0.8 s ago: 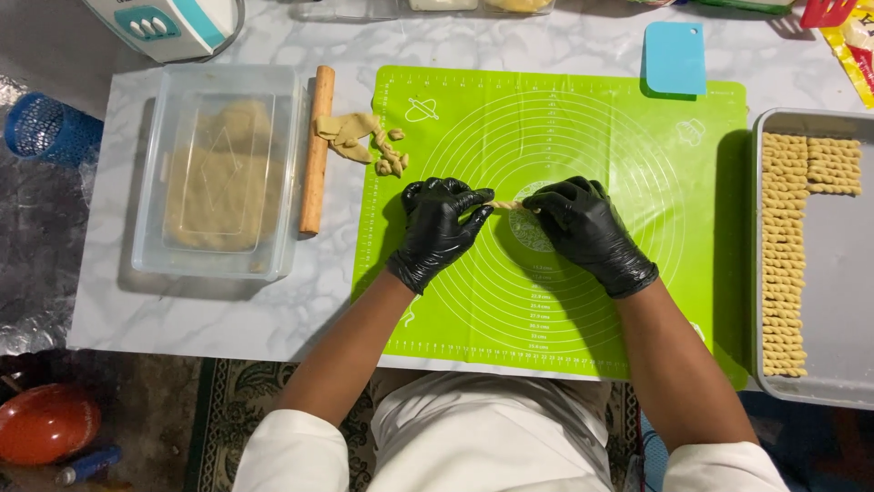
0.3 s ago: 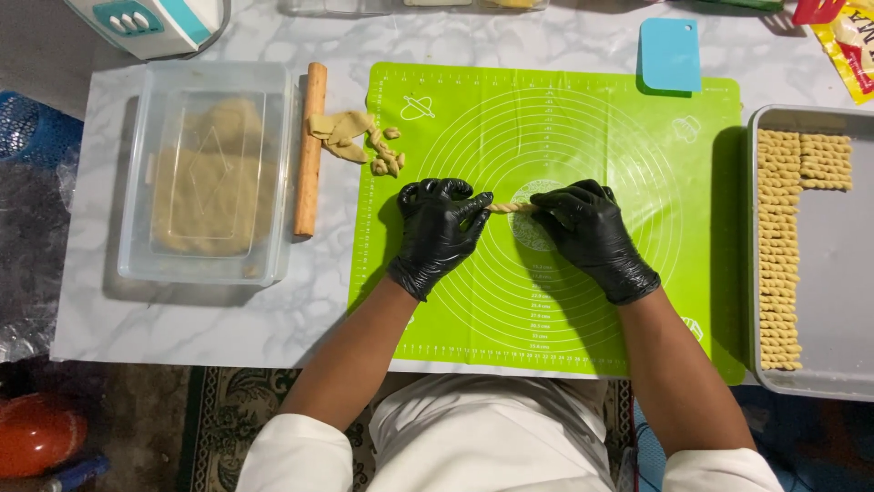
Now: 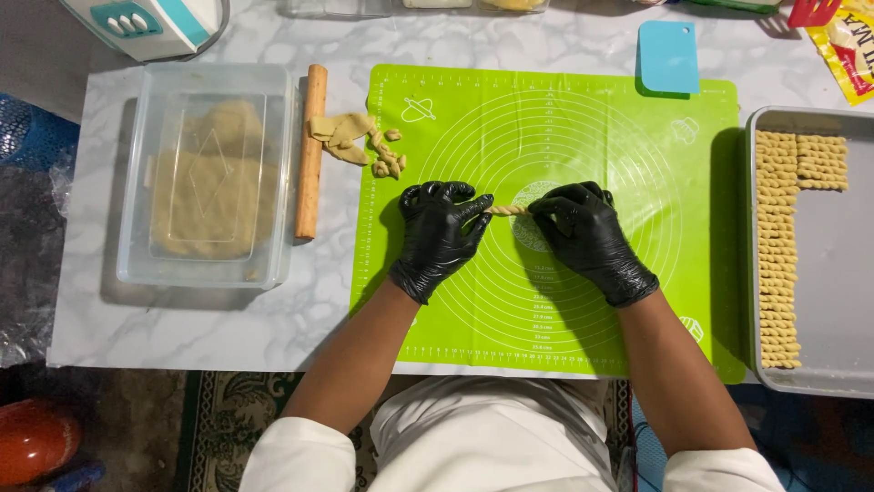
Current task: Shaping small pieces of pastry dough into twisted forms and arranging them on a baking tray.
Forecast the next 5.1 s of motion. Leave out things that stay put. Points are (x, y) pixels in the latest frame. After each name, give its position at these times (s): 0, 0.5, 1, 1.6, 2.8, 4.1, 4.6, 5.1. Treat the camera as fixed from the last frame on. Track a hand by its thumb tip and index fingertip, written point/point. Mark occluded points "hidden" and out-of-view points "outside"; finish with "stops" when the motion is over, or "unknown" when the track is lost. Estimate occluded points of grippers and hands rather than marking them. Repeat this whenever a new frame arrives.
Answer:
twisted dough strip: (507, 210) (518, 212) (514, 211) (514, 212) hidden (509, 210) (508, 211) (658, 191)
blue plastic dough scraper: (669, 57) (666, 53) (650, 83) (559, 189) (669, 45) (690, 53) stops
left hand: (484, 217)/(491, 204) (481, 219)/(487, 206) (479, 224)/(486, 196) (484, 220)/(493, 206) (549, 185)/(550, 193) (507, 218)/(508, 208) (497, 217)/(492, 212) (637, 197)/(636, 187)
right hand: (534, 213)/(536, 213) (647, 69)/(716, 61) (645, 109)/(675, 93) (559, 220)/(581, 175) (683, 49)/(691, 40) (525, 210)/(520, 207) (535, 210)/(530, 210) (683, 198)/(683, 191)

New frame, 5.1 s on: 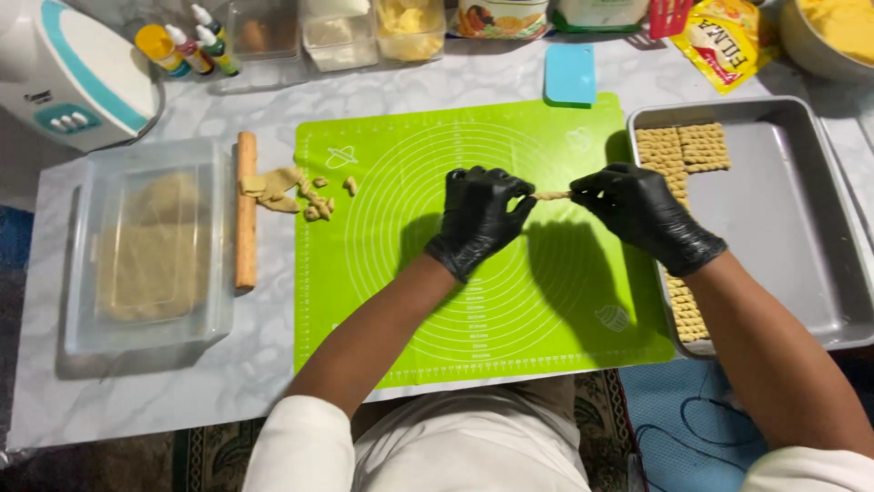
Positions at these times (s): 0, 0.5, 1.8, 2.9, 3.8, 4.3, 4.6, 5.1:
twisted dough strip: (552, 195) (719, 179) (712, 178) (704, 176) stops
blue plastic dough scraper: (571, 74) (571, 74) (571, 74) (563, 61) (764, 160) (759, 165) (755, 166) (764, 151)
left hand: (532, 203)/(529, 194) (704, 176)/(701, 182) (676, 174)/(681, 175) (368, 207)/(365, 190) (391, 206)/(389, 191) (383, 211)/(383, 198) stops
right hand: (577, 197)/(575, 192) (737, 179)/(739, 175) (737, 189)/(733, 174) (541, 78)/(597, 69) (771, 183)/(805, 121) (768, 191)/(800, 126) (764, 192)/(794, 128) (771, 179)/(797, 123)

